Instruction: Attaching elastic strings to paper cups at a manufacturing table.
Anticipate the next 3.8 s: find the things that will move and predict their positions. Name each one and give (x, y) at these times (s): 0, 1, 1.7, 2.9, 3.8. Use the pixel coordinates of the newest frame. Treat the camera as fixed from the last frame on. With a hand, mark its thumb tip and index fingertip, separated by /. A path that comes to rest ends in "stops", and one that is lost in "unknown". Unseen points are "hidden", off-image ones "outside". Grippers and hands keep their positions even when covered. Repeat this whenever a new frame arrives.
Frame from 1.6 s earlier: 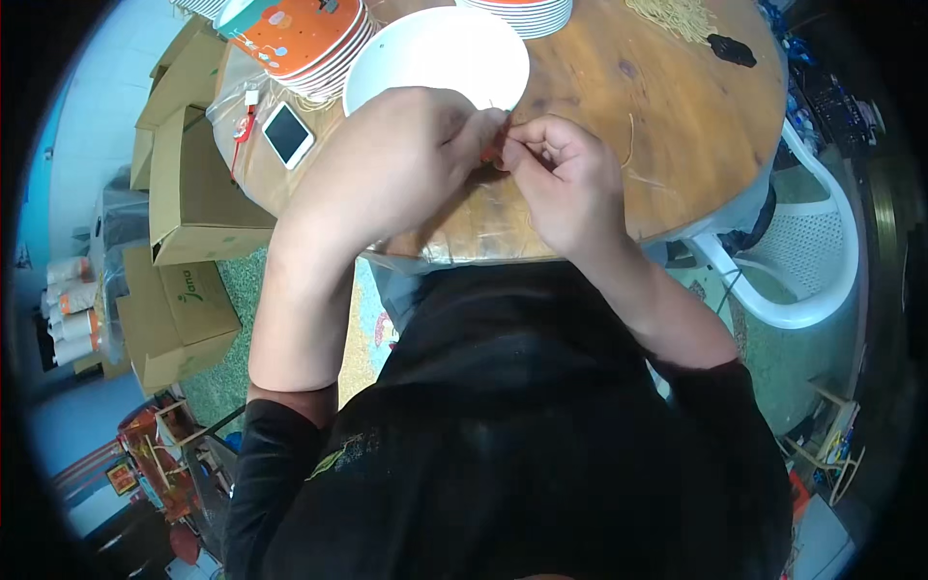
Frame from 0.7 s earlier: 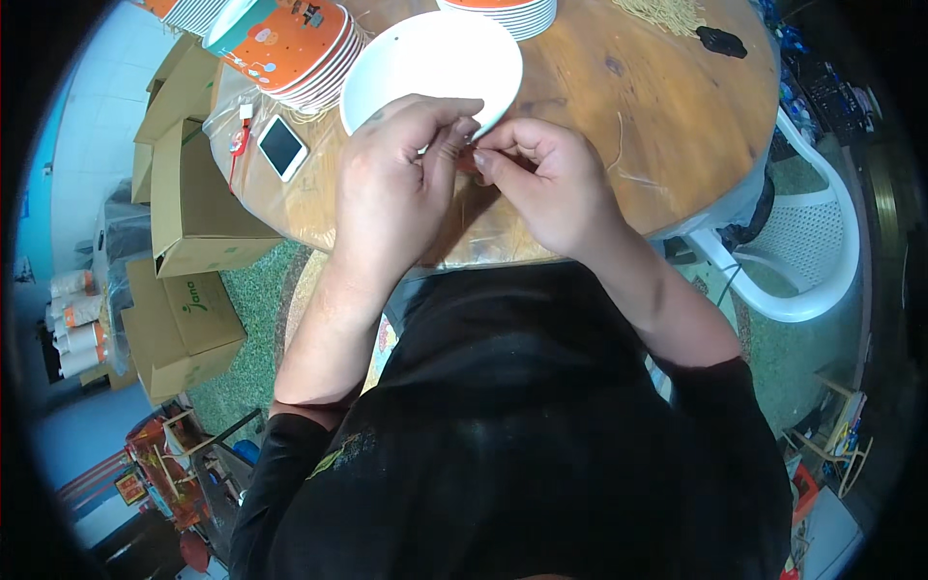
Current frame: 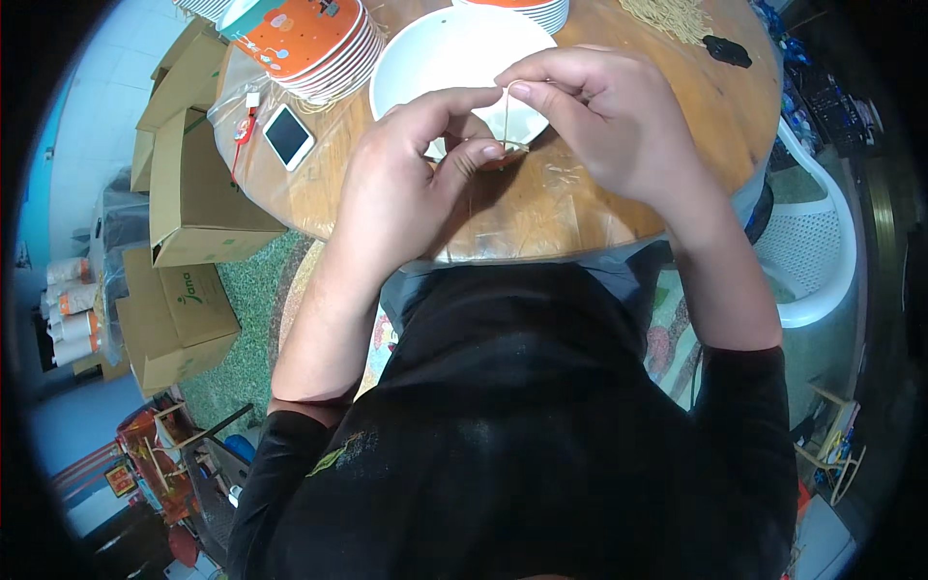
tan elastic string: (506, 119) (516, 130) (515, 109) (527, 133) (522, 126)
left hand: (493, 141)/(494, 116) (502, 132)/(490, 128) (502, 121)/(496, 117) (515, 144)/(511, 132) (493, 171)/(496, 158)
right hand: (525, 82)/(512, 81) (547, 135)/(561, 127) (510, 144)/(525, 134) (536, 112)/(524, 119) (534, 90)/(549, 88)

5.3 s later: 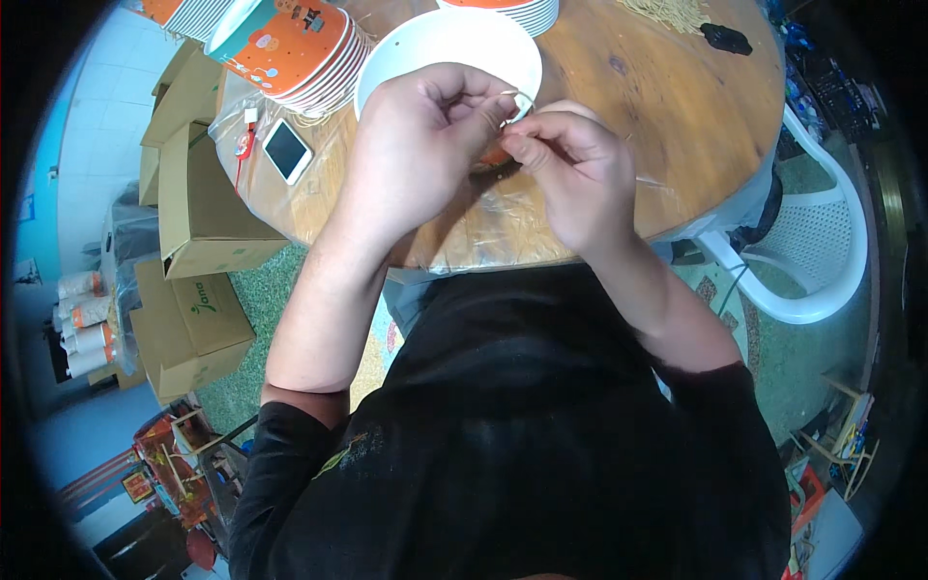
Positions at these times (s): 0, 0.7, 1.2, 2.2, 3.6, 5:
tan elastic string: (522, 99) (509, 120) (510, 122) (510, 111) (507, 103) (512, 120)
left hand: (505, 103)/(507, 97) (500, 111)/(520, 80) (504, 123)/(530, 74) (498, 107)/(501, 102) (497, 85)/(498, 75) (482, 71)/(482, 78)
right hand: (508, 141)/(509, 130) (511, 122)/(502, 129) (503, 124)/(505, 131) (522, 117)/(522, 70) (517, 108)/(535, 94) (536, 169)/(537, 170)

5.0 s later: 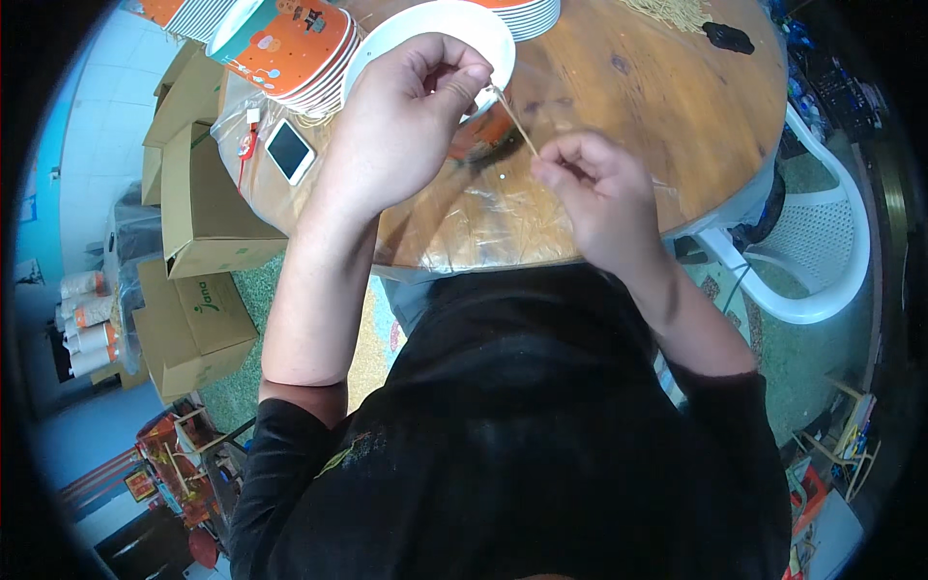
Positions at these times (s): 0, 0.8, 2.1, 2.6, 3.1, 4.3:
orange paper cup with white interior: (435, 67) (448, 66) (410, 95) (385, 121) stops
tan elastic string: (513, 120) (532, 151) (498, 94) (460, 100) (452, 132) (443, 155)
left hand: (483, 71)/(484, 78) (482, 108)/(495, 74) (447, 187)/(426, 149) (401, 226)/(386, 182) (504, 226)/(489, 201) (447, 196)/(452, 179)
right hand: (537, 169)/(539, 170) (565, 209)/(564, 200) (613, 93)/(598, 108) (569, 113)/(533, 103) (555, 148)/(521, 132) (480, 197)/(480, 179)

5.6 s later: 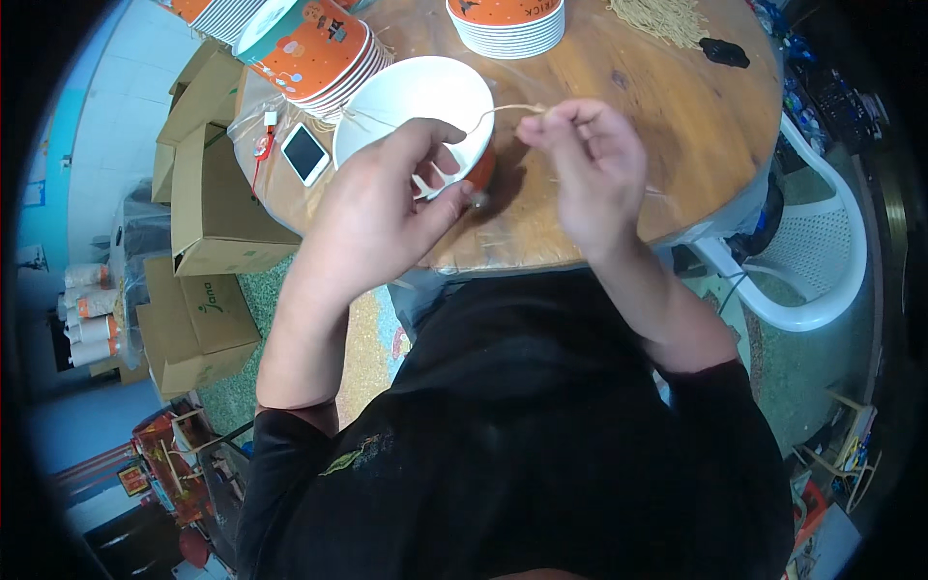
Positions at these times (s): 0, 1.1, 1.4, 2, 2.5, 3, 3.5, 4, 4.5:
tan elastic string: (496, 110) (495, 124) (495, 121) (484, 111) (483, 131) (485, 122) (496, 134) (497, 139) (488, 132)
left hand: (455, 179)/(456, 145) (472, 149)/(475, 138) (469, 148)/(468, 147) (458, 140)/(463, 123) (468, 128)/(462, 136) (479, 140)/(474, 123) (473, 145)/(488, 126) (478, 142)/(478, 136) (483, 130)/(484, 133)
right hand: (543, 118)/(545, 116) (493, 159)/(498, 154) (491, 157)/(498, 151) (503, 105)/(510, 104) (502, 129)/(503, 116) (492, 130)/(507, 123) (511, 133)/(526, 119) (521, 131)/(527, 123) (489, 156)/(505, 142)

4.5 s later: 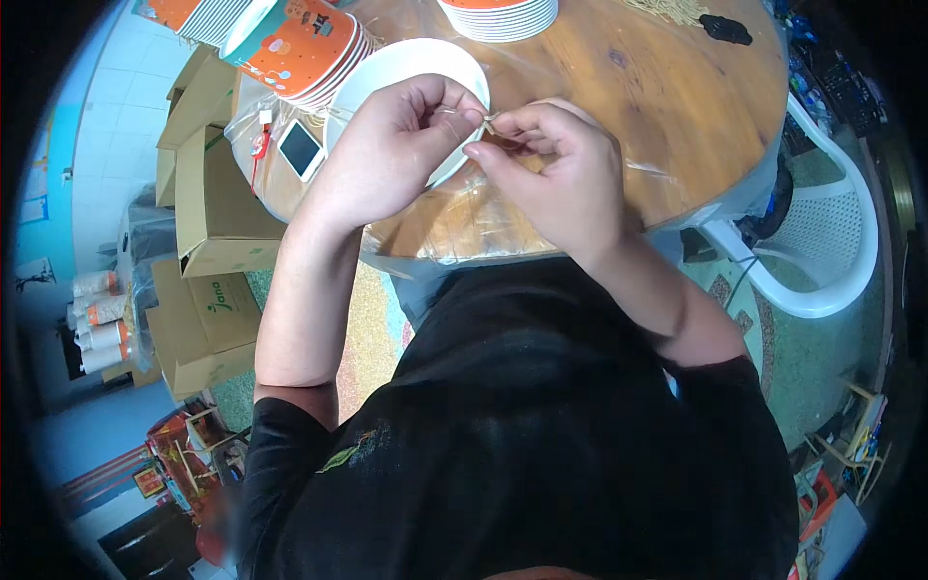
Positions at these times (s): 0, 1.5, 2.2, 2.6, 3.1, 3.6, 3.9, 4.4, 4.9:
orange paper cup with white interior: (407, 110) (418, 101) (416, 108) (411, 111) (409, 113) (409, 115) (411, 115) (422, 123) (418, 127)
tan elastic string: (478, 117) (480, 96) (500, 86) (503, 88) (500, 99) (494, 116) (495, 115) (501, 119) (497, 131)
left hand: (474, 115)/(475, 119) (468, 100)/(481, 81) (492, 75)/(484, 32) (475, 123)/(469, 93) (475, 119)/(468, 100) (476, 123)/(469, 106) (482, 131)/(484, 97) (491, 114)/(510, 103) (486, 126)/(502, 129)
right hand: (480, 142)/(497, 127) (486, 103)/(480, 95) (489, 108)/(475, 103) (505, 98)/(484, 98) (511, 103)/(487, 107) (498, 136)/(495, 117) (507, 133)/(512, 118) (508, 136)/(520, 139) (507, 142)/(516, 149)

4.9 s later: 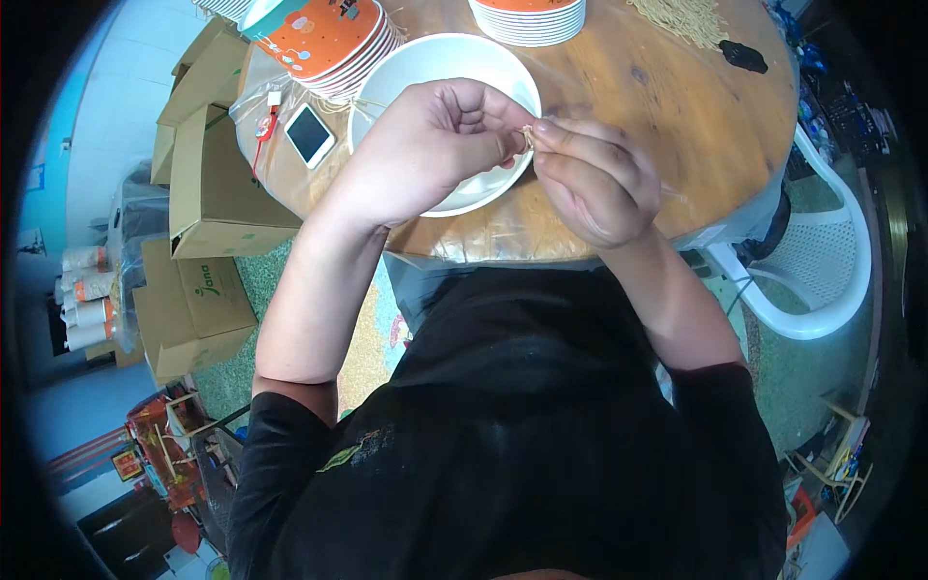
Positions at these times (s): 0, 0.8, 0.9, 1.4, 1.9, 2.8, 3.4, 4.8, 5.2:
orange paper cup with white interior: (445, 122) (447, 119) (447, 120) (448, 116) (483, 120) outside (313, 19) stops
tan elastic string: (526, 135) (530, 140) (528, 142) (531, 158) (546, 131) hidden hidden hidden hidden
orange paper cup with white interior: (528, 4) (528, 4) (528, 4) (528, 4) (528, 4) (528, 4) (528, 4) (464, 112) (434, 83)
left hand: (516, 129)/(530, 133) (524, 137)/(539, 124) (522, 139)/(535, 133) (508, 124)/(508, 115) (528, 206)/(513, 157) (238, 60)/(250, 49) (416, 145)/(403, 128) (422, 186)/(387, 133) (454, 164)/(463, 135)
right hand: (533, 147)/(546, 155) (533, 152)/(551, 156) (532, 153)/(550, 159) (546, 178)/(588, 208) (581, 147)/(631, 107) outside outside (521, 180)/(556, 80) (684, 39)/(686, 36)

